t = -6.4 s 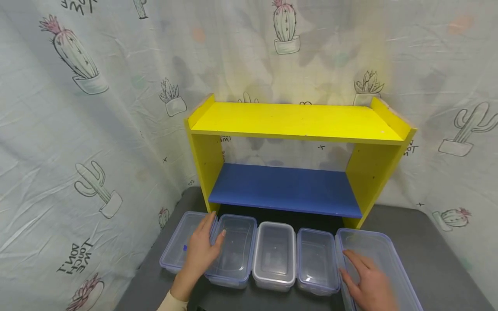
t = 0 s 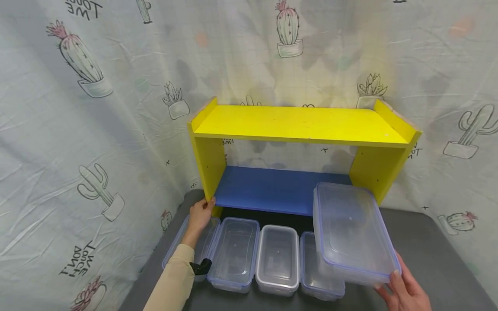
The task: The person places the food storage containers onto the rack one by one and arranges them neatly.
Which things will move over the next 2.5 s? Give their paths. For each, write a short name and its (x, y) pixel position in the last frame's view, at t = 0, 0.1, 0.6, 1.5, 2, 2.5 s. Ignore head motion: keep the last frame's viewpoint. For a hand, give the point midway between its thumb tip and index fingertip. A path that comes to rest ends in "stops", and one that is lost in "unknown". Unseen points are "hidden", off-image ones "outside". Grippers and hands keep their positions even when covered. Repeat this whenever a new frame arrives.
large clear container with blue-rimmed lid: (352, 233) (352, 231) (347, 216) (343, 200) (342, 196) (341, 193)
right hand: (392, 260) (391, 257) (382, 238) (376, 221) (368, 216) (367, 212)

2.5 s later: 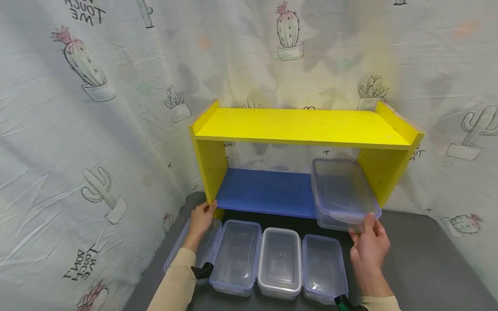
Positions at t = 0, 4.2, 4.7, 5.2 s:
small clear container with blue-rimmed lid: (324, 269) hidden (309, 250) (295, 236)

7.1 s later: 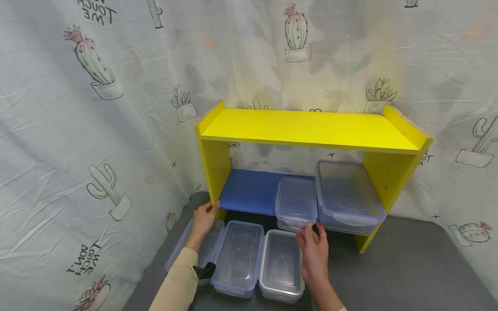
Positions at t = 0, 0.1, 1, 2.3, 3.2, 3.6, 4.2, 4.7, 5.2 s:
small clear container with blue-rimmed lid: (296, 203) (297, 203) (297, 198) (297, 188) stops
right hand: (313, 225) (310, 228) (290, 226) (297, 219) (305, 246) (301, 261) (298, 271) (301, 271) (301, 274)

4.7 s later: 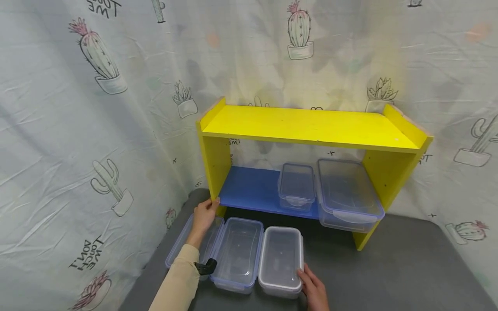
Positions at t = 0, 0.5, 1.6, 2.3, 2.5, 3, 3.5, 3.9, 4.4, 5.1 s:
clear container with white-rimmed lid: (282, 261) (282, 261) (285, 259) (281, 252) (279, 250) (275, 246) (263, 238) (256, 229) (252, 219) (252, 206)
right hand: (300, 268) (300, 271) (303, 271) (299, 261) (297, 261) (293, 258) (281, 250) (274, 241) (271, 229) (271, 213)

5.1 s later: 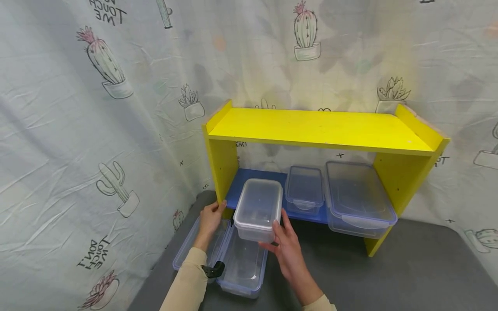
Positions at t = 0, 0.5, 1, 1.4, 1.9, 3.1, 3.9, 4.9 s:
clear container with white-rimmed lid: (258, 209) (261, 200) (263, 196) (262, 195) (262, 193) (267, 182) stops
right hand: (277, 216) (278, 211) (277, 214) (263, 230) (258, 227) (264, 214) (269, 234) (260, 273)

